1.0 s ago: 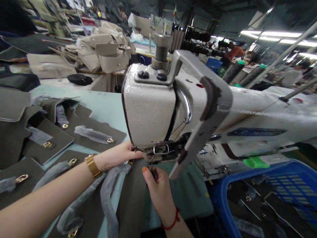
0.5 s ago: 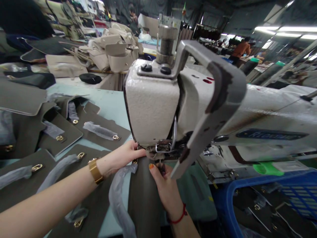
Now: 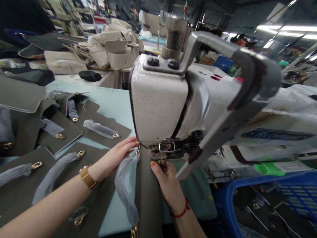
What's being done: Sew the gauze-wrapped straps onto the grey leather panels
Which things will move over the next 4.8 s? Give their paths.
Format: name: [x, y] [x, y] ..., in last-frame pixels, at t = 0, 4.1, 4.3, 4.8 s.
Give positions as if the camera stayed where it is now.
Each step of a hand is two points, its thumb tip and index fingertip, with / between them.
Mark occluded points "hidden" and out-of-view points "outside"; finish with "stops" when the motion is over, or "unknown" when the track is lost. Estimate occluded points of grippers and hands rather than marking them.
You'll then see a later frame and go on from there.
grey leather panel with gauze-wrapped strap: [146, 195] [133, 121] stops
grey leather panel with gauze-wrapped strap: hidden [95, 194] [98, 194] [113, 206]
small thread snips: [163, 166] [133, 159] [141, 198] [133, 227]
right hand: [153, 163]/[151, 172] [121, 157]/[128, 154] [124, 201]/[131, 192] [116, 232]/outside

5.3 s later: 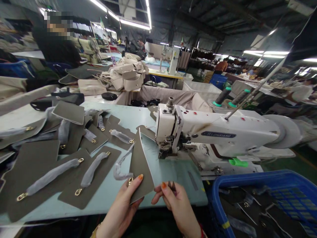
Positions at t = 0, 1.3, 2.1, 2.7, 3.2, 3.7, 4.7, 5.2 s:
grey leather panel with gauze-wrapped strap: [148, 132] [148, 132] [148, 132] [148, 132] [148, 132] [148, 132] [128, 136] [116, 138]
grey leather panel with gauze-wrapped strap: [139, 169] [150, 146] [149, 144] [146, 144] [142, 139] [135, 153] [142, 165] [139, 161]
small thread snips: [172, 188] [166, 159] [167, 159] [165, 158] [166, 165] [171, 168] [171, 180] [155, 165]
left hand: [141, 175]/[142, 176] [156, 148]/[155, 147] [157, 152]/[155, 154] [156, 150]/[155, 151] [156, 151]/[154, 153] [159, 155]/[160, 160] unknown
right hand: [162, 182]/[155, 190] [162, 155]/[159, 165] [162, 153]/[156, 163] [161, 154]/[157, 164] [161, 160]/[158, 169] [165, 163]/[164, 173] [165, 174]/[165, 181] [155, 167]/[155, 163]

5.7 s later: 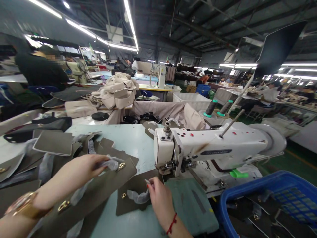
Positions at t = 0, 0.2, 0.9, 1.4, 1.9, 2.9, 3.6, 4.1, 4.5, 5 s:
grey leather panel with gauze-wrapped strap: [134, 138] [142, 127] hidden hidden hidden hidden hidden hidden hidden hidden
grey leather panel with gauze-wrapped strap: [138, 192] [141, 192] [141, 189] [134, 191] [133, 182] [135, 183] [134, 183] [136, 177] [135, 174] [141, 181]
small thread snips: [149, 183] [164, 202] [167, 192] [169, 190] [169, 186] [169, 189] [168, 190] [167, 180] stops
right hand: [150, 185]/[149, 184] [159, 198]/[159, 200] [162, 188]/[158, 190] [163, 186]/[162, 197] [162, 182]/[162, 192] [162, 186]/[160, 196] [162, 186]/[161, 201] [162, 177]/[162, 193] [161, 176]/[160, 189] [160, 175]/[162, 188]

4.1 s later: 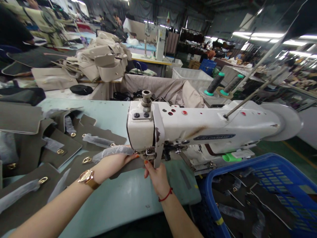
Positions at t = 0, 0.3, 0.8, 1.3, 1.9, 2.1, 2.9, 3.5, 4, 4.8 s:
grey leather panel with gauze-wrapped strap: [114, 161] [114, 157] [121, 164] [116, 164] [115, 164] [114, 163] [120, 182] [114, 183] [118, 191] [142, 190]
small thread snips: [153, 163] [152, 163] [155, 164] [154, 165] [156, 172] [156, 177] [160, 174] [145, 166] [147, 167] [157, 173]
left hand: [136, 153]/[138, 150] [136, 152]/[135, 151] [139, 166]/[145, 166] [143, 159]/[141, 170] [143, 157]/[140, 167] [143, 155]/[139, 166] [144, 160]/[146, 170] [140, 151]/[142, 145] unknown
right hand: [147, 160]/[147, 175] [147, 158]/[144, 172] [146, 157]/[146, 171] [147, 160]/[147, 174] [148, 168]/[148, 178] [148, 173]/[148, 184] [155, 169]/[151, 173] [138, 160]/[135, 167] [140, 163]/[139, 172] [149, 175]/[150, 179]

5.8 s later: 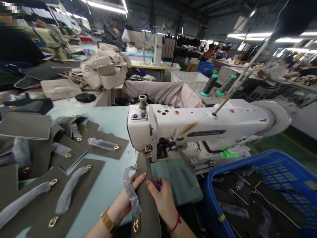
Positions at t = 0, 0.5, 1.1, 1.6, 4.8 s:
grey leather panel with gauze-wrapped strap: [144, 197] [142, 189] [141, 175] [138, 172] [130, 157]
small thread snips: [159, 184] [157, 173] [155, 164] [157, 162] [154, 180]
left hand: [145, 174]/[147, 172] [145, 166]/[146, 162] [144, 155]/[145, 152] [143, 156]/[146, 154] [138, 148]/[144, 136]
right hand: [148, 181]/[146, 185] [147, 172]/[145, 176] [146, 162]/[145, 160] [149, 157]/[147, 163] [147, 175]/[141, 185]

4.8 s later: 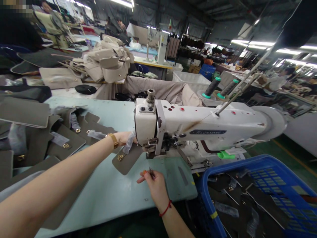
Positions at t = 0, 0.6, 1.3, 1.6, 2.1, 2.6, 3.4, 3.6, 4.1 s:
grey leather panel with gauze-wrapped strap: [130, 151] [134, 161] [135, 158] [135, 157] [137, 158] [142, 163] [140, 157] [139, 157] [137, 154]
small thread snips: [152, 175] [151, 162] [151, 161] [151, 161] [153, 163] [163, 155] [159, 158] [156, 161] [153, 163]
left hand: [138, 143]/[144, 132] [141, 152]/[145, 149] [141, 150]/[144, 148] [141, 150]/[144, 148] [141, 151]/[143, 148] [145, 157]/[144, 153] [144, 151]/[144, 148] [143, 148]/[145, 145] [142, 143]/[142, 141]
right hand: [145, 169]/[139, 179] [144, 161]/[144, 169] [145, 161]/[144, 167] [144, 160]/[143, 167] [146, 162]/[146, 169] [154, 157]/[161, 164] [151, 156]/[150, 164] [149, 157]/[146, 164] [147, 159]/[148, 169]

